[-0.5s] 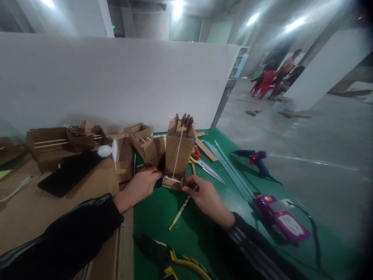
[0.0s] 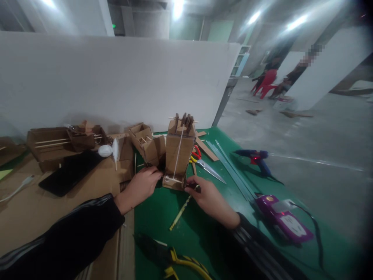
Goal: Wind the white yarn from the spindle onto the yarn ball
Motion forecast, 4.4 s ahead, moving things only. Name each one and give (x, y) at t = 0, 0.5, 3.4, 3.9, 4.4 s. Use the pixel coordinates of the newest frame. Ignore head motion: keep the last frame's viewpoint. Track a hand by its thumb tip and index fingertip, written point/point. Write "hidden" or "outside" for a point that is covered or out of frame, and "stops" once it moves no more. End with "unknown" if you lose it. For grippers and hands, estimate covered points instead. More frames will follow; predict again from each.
small round cardboard disc: (196, 187) (195, 189) (162, 199) (164, 198) (166, 203)
blue hot glue gun: (256, 157) (256, 157) (256, 157) (247, 183) (231, 231)
left hand: (162, 182)/(165, 174) (160, 178)/(162, 170) (161, 207)/(163, 193) (165, 202)/(164, 192) (164, 210)/(166, 200)
right hand: (187, 187)/(186, 186) (187, 187)/(185, 189) (264, 164)/(261, 163) unknown

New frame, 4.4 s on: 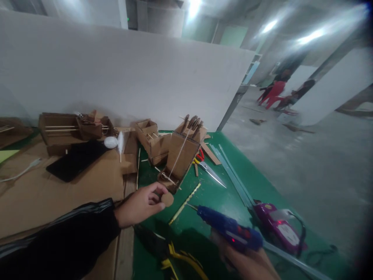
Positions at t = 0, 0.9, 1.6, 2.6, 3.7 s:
blue hot glue gun: (232, 230) (195, 211) (198, 212) (196, 212) (198, 217)
right hand: (214, 233)/(217, 248) (192, 218)/(192, 223) (196, 218)/(196, 225) (195, 220)/(193, 226) (197, 223)/(196, 227)

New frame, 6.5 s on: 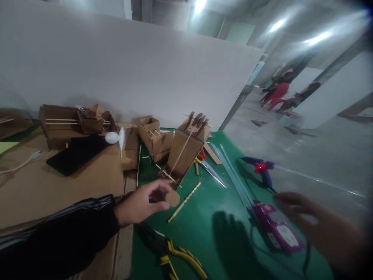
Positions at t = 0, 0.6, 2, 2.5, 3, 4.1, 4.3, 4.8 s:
small round cardboard disc: (173, 198) (179, 199) (189, 192) stops
left hand: (170, 205)/(172, 194) (171, 203)/(173, 191) (158, 189)/(166, 179) stops
right hand: (272, 200)/(273, 200) (180, 206)/(181, 191) (189, 196)/(189, 187) stops

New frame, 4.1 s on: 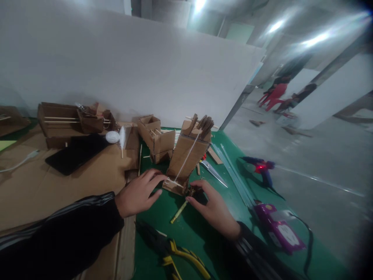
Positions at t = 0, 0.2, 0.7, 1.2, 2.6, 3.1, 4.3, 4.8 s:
left hand: (159, 190)/(168, 179) (159, 190)/(168, 179) (160, 190)/(168, 179) (160, 190)/(168, 179) (160, 189)/(167, 178) (160, 188)/(167, 178) (181, 247)/(171, 230) (177, 213)/(175, 204)
right hand: (189, 196)/(190, 186) (189, 196)/(190, 186) (189, 196)/(190, 186) (189, 196)/(190, 185) (190, 197)/(194, 197) stops

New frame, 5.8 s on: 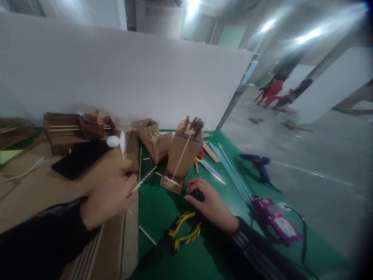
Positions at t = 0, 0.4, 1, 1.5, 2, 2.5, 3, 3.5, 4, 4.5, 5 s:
yellow and black pliers: (168, 243) (168, 244) (178, 220) (179, 226) (180, 224) (181, 226) stops
long gold drill bit: (143, 180) (143, 217) stops
left hand: (137, 188)/(134, 192) (172, 257)/(175, 238) (178, 222)/(181, 213) (180, 227)/(186, 220) (187, 237)/(188, 206) (193, 237)/(191, 207) (164, 184)/(168, 177) stops

